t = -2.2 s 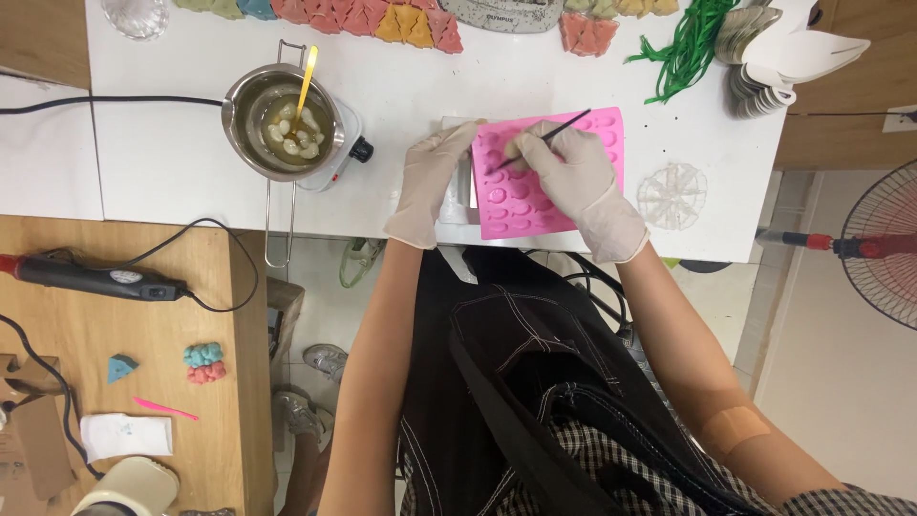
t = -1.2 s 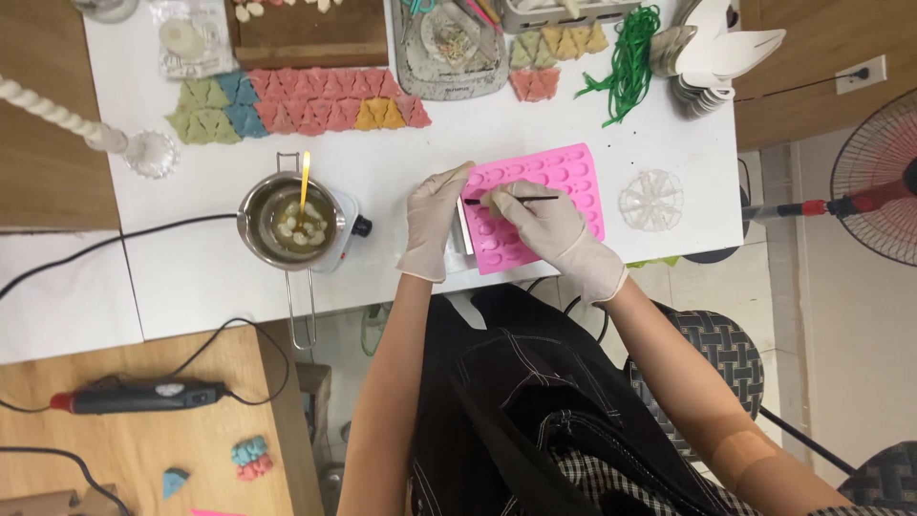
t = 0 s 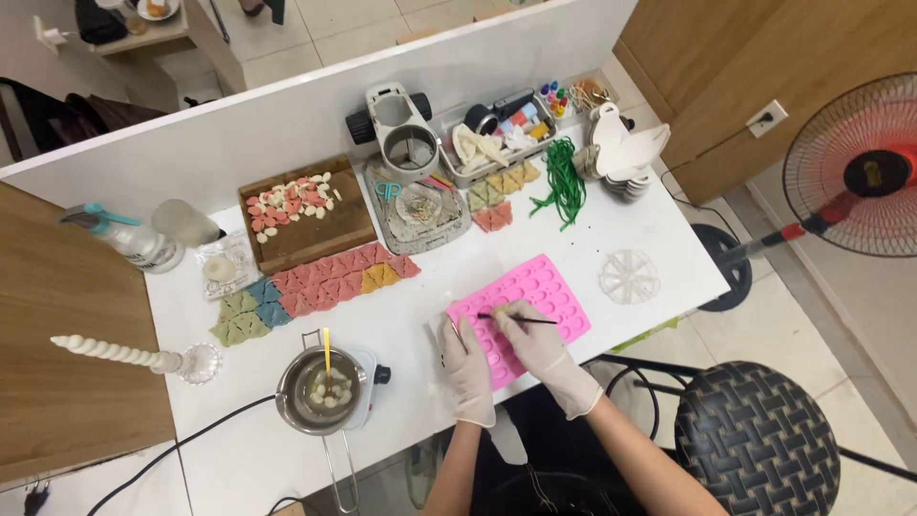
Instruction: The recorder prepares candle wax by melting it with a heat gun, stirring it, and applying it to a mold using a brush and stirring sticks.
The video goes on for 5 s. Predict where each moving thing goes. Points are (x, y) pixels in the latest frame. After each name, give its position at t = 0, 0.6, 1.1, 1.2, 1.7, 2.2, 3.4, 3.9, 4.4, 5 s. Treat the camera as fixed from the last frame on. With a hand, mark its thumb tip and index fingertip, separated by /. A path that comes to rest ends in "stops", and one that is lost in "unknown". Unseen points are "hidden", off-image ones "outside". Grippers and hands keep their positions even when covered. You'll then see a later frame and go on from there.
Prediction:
pink silicone mold: (519, 318) (510, 328) (508, 316) (515, 317) (508, 313) (509, 312) (511, 314) (508, 322) (501, 315) (502, 306)
thin black paintbrush: (517, 318) (511, 332) (522, 313) (510, 325) (561, 283) (553, 287) (590, 271) (574, 287) (565, 299) (546, 332)
left hand: (468, 322)/(453, 312) (453, 331)/(444, 325) (454, 321)/(451, 314) (456, 318)/(450, 312) (461, 314)/(446, 306) (461, 315)/(445, 306) (456, 317)/(450, 323) (459, 317)/(455, 324) (450, 317)/(450, 317) (445, 317)/(445, 320)
right hand: (510, 313)/(505, 312) (501, 329)/(495, 328) (508, 307)/(507, 307) (499, 313)/(498, 311) (544, 272)/(539, 277) (527, 290)/(524, 292) (572, 263)/(559, 268) (544, 285)/(533, 290) (564, 283)/(555, 284) (544, 315)/(536, 317)

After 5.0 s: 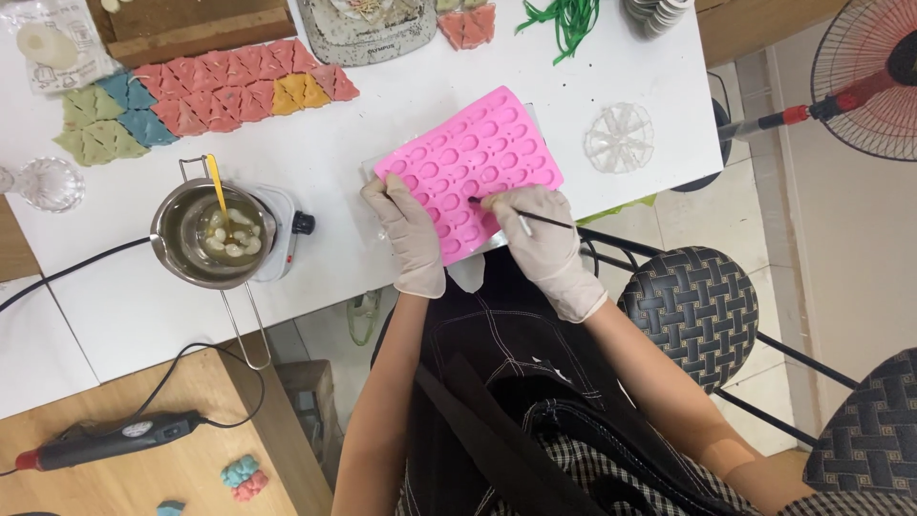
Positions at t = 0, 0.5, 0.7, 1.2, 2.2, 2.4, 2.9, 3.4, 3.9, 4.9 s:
pink silicone mold: (468, 173) (468, 175) (474, 178) (478, 164) (480, 158) (484, 157) (478, 159) (479, 163) (482, 170) (485, 177)
thin black paintbrush: (521, 214) (540, 226) (579, 211) (544, 261) (570, 241) (556, 250) (600, 212) (524, 233) (586, 187) (549, 169)
left hand: (395, 181)/(394, 183) (396, 182)/(397, 184) (401, 182)/(399, 183) (442, 238)/(442, 241) (454, 218)/(474, 205) (458, 214)/(480, 202) (457, 218)/(472, 203) (444, 227)/(453, 226) (447, 236)/(445, 239) (444, 214)/(411, 190)
right hand: (523, 192)/(511, 193) (531, 207)/(522, 205) (534, 210)/(528, 207) (527, 245)/(521, 252) (549, 225)/(543, 225) (524, 251)/(517, 244) (585, 195)/(577, 192) (510, 222)/(500, 216) (546, 183)/(533, 180) (516, 169)/(510, 170)

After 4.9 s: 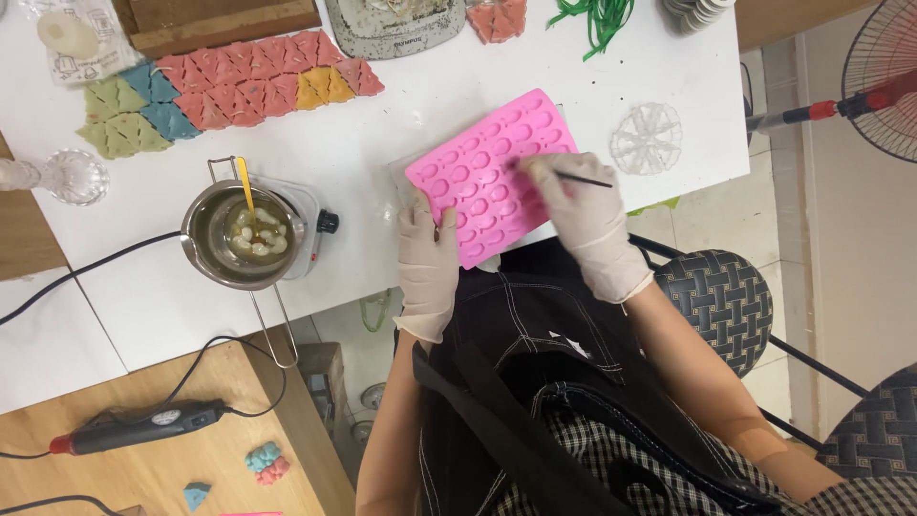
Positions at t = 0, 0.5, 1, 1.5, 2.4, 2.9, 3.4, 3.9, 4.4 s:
pink silicone mold: (494, 176) (497, 183) (490, 182) (489, 163) (483, 171) (485, 166) stops
thin black paintbrush: (562, 175) (635, 139) (603, 127) (621, 114) (591, 131) (633, 100) (598, 96) (609, 148) (619, 163)
left hand: (451, 215)/(418, 188) (444, 215)/(415, 178) (501, 119)/(471, 83) (525, 135)/(522, 93) (541, 161)/(520, 101) (538, 161)/(523, 96) (539, 158)/(529, 83) (540, 159)/(526, 98) (539, 153)/(522, 93)
right hand: (527, 174)/(521, 173) (601, 131)/(585, 134) (575, 117)/(561, 131) (587, 101)/(575, 104) (565, 128)/(559, 134) (598, 84)/(583, 94) (573, 93)/(561, 112) (584, 145)/(573, 175) (596, 150)/(575, 154)

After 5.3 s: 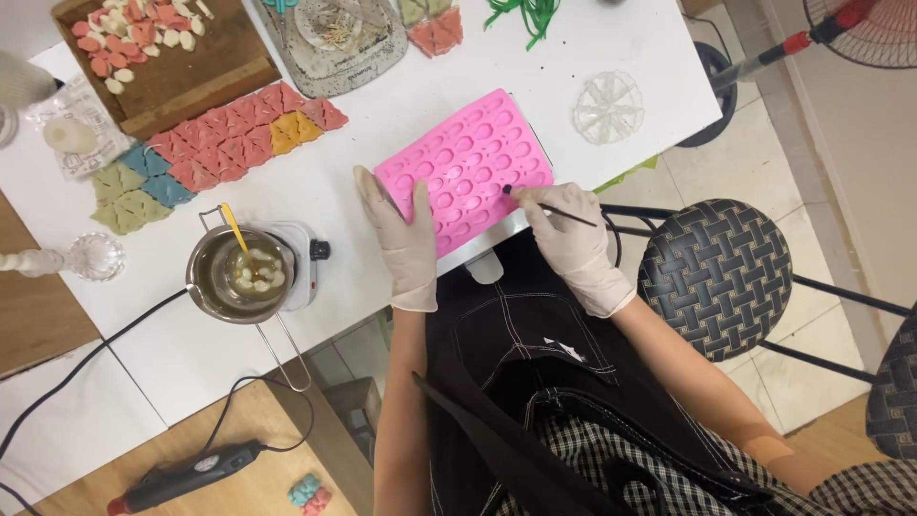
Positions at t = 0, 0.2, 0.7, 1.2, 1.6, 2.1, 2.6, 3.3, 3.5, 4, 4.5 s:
thin black paintbrush: (550, 208) (604, 188) (522, 214) (530, 203) (551, 184) (542, 172) (534, 169) (521, 182) (477, 221) (499, 228) (518, 236)
left hand: (425, 188)/(363, 168) (418, 194)/(377, 174) (411, 222)/(401, 218) (436, 221)/(418, 227) (436, 217)/(417, 223) (434, 217)/(421, 223) (427, 223)/(419, 227) (418, 224)/(418, 219) (419, 223)/(419, 219) (417, 216)/(411, 218) (414, 216)/(413, 218)
right hand: (537, 192)/(530, 190) (577, 176)/(566, 171) (499, 213)/(488, 201) (507, 199)/(497, 190) (535, 167)/(525, 162) (530, 155)/(522, 149) (513, 163)/(506, 158) (491, 176)/(482, 173) (458, 222)/(450, 220) (479, 233)/(466, 232) (493, 240)/(479, 231)

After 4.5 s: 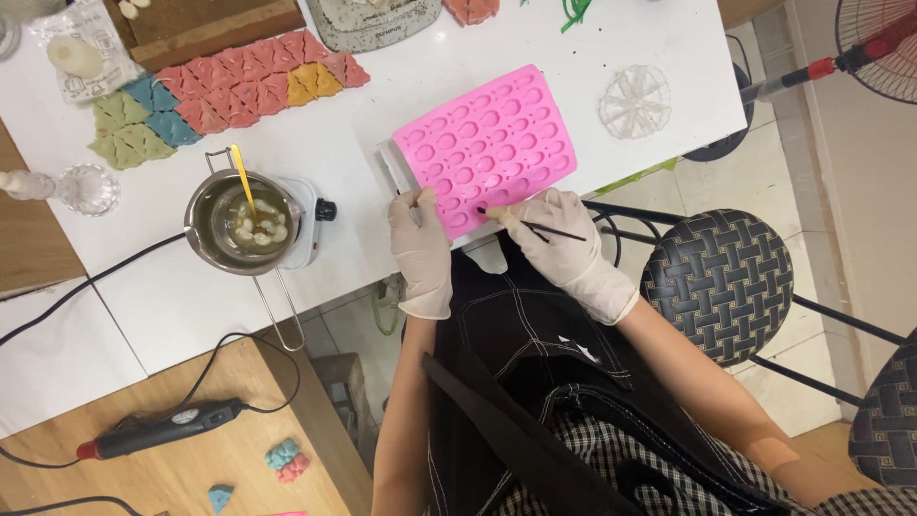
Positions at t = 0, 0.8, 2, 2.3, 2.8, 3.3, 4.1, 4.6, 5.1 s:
pink silicone mold: (484, 151) (482, 149) (480, 162) (487, 167) (491, 176) (485, 196) (504, 185) (506, 184) (509, 194)
thin black paintbrush: (533, 225) (543, 244) (518, 138) (519, 142) (496, 149) (523, 127) (580, 104) (585, 104) (609, 106)
left hand: (426, 193)/(424, 195) (428, 191)/(427, 195) (434, 210)/(427, 210) (437, 214)/(431, 203) (434, 215)/(426, 207) (445, 210)/(405, 193) (526, 189)/(477, 151) (523, 181)/(470, 146) (494, 220)/(461, 210)
right hand: (506, 226)/(493, 215) (520, 223)/(510, 219) (497, 120)/(486, 122) (494, 121)/(486, 123) (470, 133)/(464, 130) (502, 124)/(489, 124) (570, 137)/(593, 143) (587, 121)/(586, 138) (638, 46)/(618, 89)

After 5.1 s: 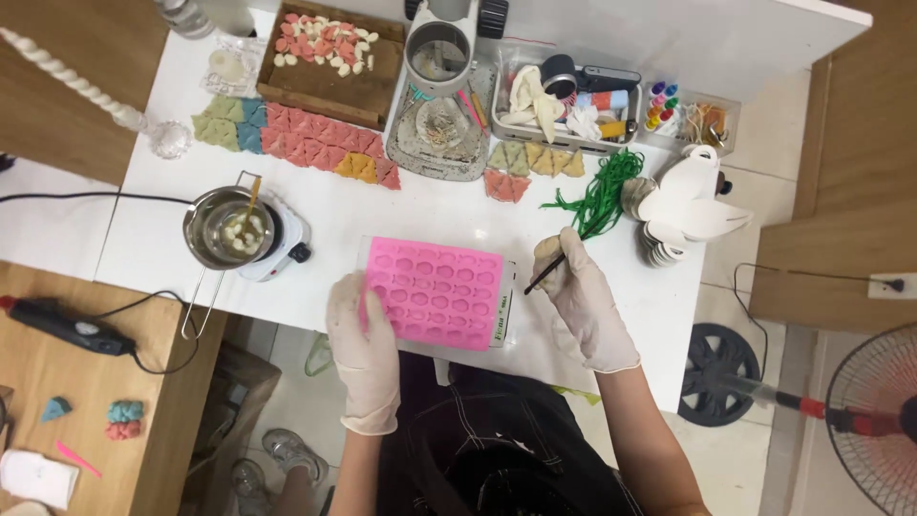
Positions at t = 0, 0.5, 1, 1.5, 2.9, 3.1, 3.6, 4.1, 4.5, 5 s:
pink silicone mold: (434, 294) (447, 280) stops
thin black paintbrush: (549, 269) (467, 331) (381, 336) hidden (12, 316) stops
golden stirring spoon: (252, 201) (252, 201) (252, 201) (252, 201) (270, 204) (266, 207) (232, 213) (234, 192) (254, 201) (262, 198)
left hand: (379, 299)/(362, 279) (396, 298)/(416, 282) (395, 344)/(410, 328) (115, 351)/(141, 338) (214, 301)/(238, 296) (221, 307)/(236, 305) (116, 356)/(99, 394) (68, 409)/(46, 391) (209, 298)/(141, 273) (242, 292)/(194, 264)
right hand: (569, 234)/(542, 257) (464, 324)/(447, 317) (516, 221)/(505, 241) (261, 223)/(254, 224) (255, 177)/(274, 167) (251, 182)/(271, 175) (220, 208)/(230, 207) (227, 188)/(240, 190) (248, 185)/(257, 195) (251, 185)/(260, 192)

